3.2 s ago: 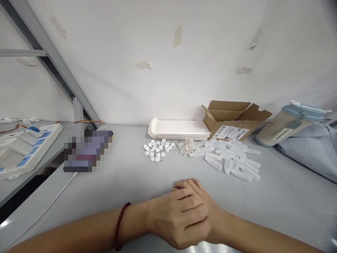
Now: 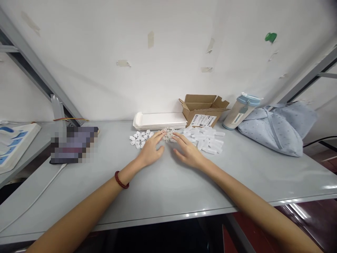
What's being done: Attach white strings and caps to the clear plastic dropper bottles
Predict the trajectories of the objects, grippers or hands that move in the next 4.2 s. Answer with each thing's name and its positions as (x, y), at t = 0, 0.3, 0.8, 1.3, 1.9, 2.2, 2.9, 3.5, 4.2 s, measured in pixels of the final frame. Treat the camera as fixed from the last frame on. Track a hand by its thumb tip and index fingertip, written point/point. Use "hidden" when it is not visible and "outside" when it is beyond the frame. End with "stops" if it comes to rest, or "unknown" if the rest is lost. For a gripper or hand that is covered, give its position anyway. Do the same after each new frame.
clear plastic dropper bottle: hidden hidden hidden hidden (171, 147) (171, 149) (171, 149) (171, 154) (149, 158)
short white string: hidden (159, 136) (160, 135) (156, 138) (162, 152) (163, 155) (164, 148) hidden hidden
left hand: (163, 146)/(169, 133) (163, 143)/(165, 128) (162, 139)/(165, 128) (155, 133)/(156, 131) (166, 147)/(164, 146) (169, 147)/(166, 148) (165, 136)/(167, 149) (171, 159)/(175, 150) (149, 165)/(152, 154)
right hand: (175, 149)/(170, 138) (180, 149)/(173, 144) (179, 147)/(174, 148) (177, 149)/(172, 146) (176, 150)/(168, 144) (175, 151)/(168, 147) (174, 153)/(168, 146) (172, 151)/(168, 146) (170, 154)/(168, 155)

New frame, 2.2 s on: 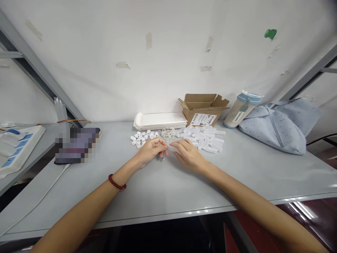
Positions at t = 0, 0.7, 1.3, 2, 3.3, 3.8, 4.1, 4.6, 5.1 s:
clear plastic dropper bottle: (171, 148) (171, 148) (171, 154) (149, 158) (144, 161) (144, 161) (144, 161) hidden hidden
clear plastic dropper bottle: hidden hidden hidden hidden hidden (187, 143) (188, 144) (175, 151) (174, 152)
short white string: (163, 155) (164, 148) hidden hidden hidden hidden hidden hidden hidden
left hand: (169, 147)/(167, 148) (165, 136)/(167, 148) (172, 158)/(175, 150) (150, 165)/(153, 154) (152, 147)/(153, 141) (150, 138)/(156, 130) (149, 137)/(158, 132) (159, 143)/(166, 137) (162, 145)/(169, 139)
right hand: (175, 151)/(168, 146) (174, 153)/(168, 145) (172, 151)/(168, 146) (171, 154)/(168, 154) (170, 153)/(169, 156) (193, 143)/(187, 143) (196, 145)/(191, 145) (176, 155)/(171, 148) (176, 156)/(170, 143)

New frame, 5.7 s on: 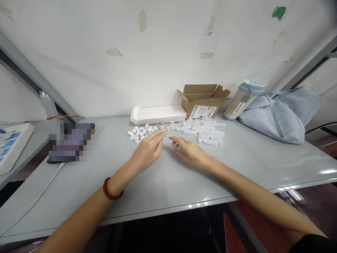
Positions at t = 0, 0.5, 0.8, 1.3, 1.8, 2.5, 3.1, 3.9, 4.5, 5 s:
clear plastic dropper bottle: (173, 146) (172, 147) (172, 146) (172, 147) (172, 147) (174, 146) (162, 149) (149, 154) stops
left hand: (162, 140)/(169, 134) (164, 142)/(171, 135) (165, 144)/(172, 137) (168, 146)/(172, 138) (166, 144)/(169, 134) (175, 156)/(172, 141) (165, 158)/(163, 144) (153, 164)/(149, 149) (148, 165)/(148, 147) (146, 166)/(145, 148)
right hand: (175, 151)/(168, 139) (175, 151)/(169, 144) (175, 151)/(169, 144) (174, 153)/(167, 143) (173, 151)/(170, 144) (172, 147)/(174, 143) (170, 153)/(167, 147) (172, 150)/(169, 146) (171, 156)/(166, 152) (150, 166)/(148, 147)

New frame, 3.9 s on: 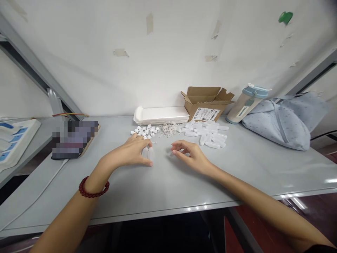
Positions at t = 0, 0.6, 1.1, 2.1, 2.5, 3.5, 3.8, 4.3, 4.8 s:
clear plastic dropper bottle: hidden hidden hidden hidden hidden (184, 128) (180, 130) (174, 137) (175, 142)
short white string: hidden hidden hidden hidden hidden (168, 130) (168, 130) (167, 134) (170, 140)
left hand: (154, 165)/(151, 150) (149, 165)/(149, 147) (147, 166)/(147, 148) (146, 165)/(147, 147) (155, 143)/(150, 139) (167, 133)/(167, 137) (166, 130)/(166, 134) (165, 136)/(165, 136) (170, 141)/(176, 138)
right hand: (174, 152)/(171, 146) (172, 157)/(168, 153) (151, 166)/(150, 147) (148, 164)/(148, 146) (176, 140)/(175, 135) (189, 133)/(182, 130) (183, 133)/(186, 130) (177, 141)/(181, 137) (174, 147)/(172, 134)

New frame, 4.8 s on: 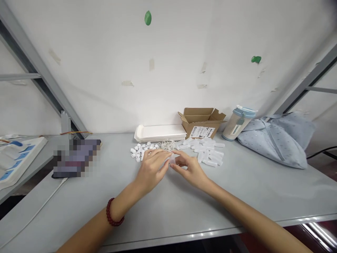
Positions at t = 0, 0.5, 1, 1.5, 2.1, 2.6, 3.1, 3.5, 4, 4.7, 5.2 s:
clear plastic dropper bottle: (172, 160) (173, 157) (173, 161) (171, 162) (167, 162) (155, 169) stops
short white string: (168, 158) (171, 165) hidden hidden hidden hidden hidden hidden hidden hidden hidden
left hand: (167, 159)/(173, 156) (166, 159)/(173, 156) (175, 167)/(176, 153) (172, 167)/(179, 157) (169, 168)/(171, 155) (157, 175)/(158, 163) (150, 177)/(152, 160) (143, 180)/(147, 163) (147, 179)/(150, 164) (149, 177)/(148, 161) (158, 150)/(157, 151)
right hand: (172, 165)/(170, 152) (172, 161)/(173, 155) (175, 159)/(171, 155) (171, 162)/(169, 155) (169, 166)/(164, 163) (163, 184)/(158, 164) (161, 188)/(157, 168) (155, 181)/(151, 158) (153, 180)/(150, 159) (154, 183)/(153, 155) (192, 146)/(187, 143)

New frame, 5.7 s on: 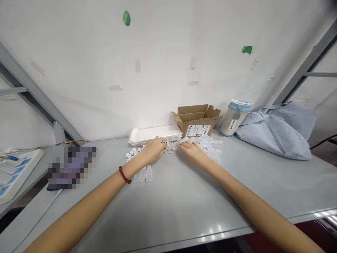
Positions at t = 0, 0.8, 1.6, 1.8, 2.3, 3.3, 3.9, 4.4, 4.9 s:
clear plastic dropper bottle: (181, 143) (181, 148) (168, 158) (168, 157) (167, 159) (170, 163) (166, 166) (164, 169) (156, 172)
short white string: hidden (160, 140) (162, 156) (164, 160) (162, 154) (154, 155) (147, 161) hidden hidden
left hand: (164, 149)/(166, 151) (159, 136)/(158, 138) (161, 153)/(161, 152) (161, 153)/(161, 153) (163, 154)/(165, 155) (167, 160)/(165, 151) (158, 159)/(158, 163) (166, 174)/(169, 164) (158, 179)/(161, 166)
right hand: (186, 149)/(179, 149) (182, 150)/(177, 144) (170, 162)/(175, 159) (170, 161)/(175, 159) (168, 165)/(172, 164) (166, 168)/(166, 156) (165, 162)/(164, 161) (163, 163)/(163, 162) (161, 178)/(155, 168)

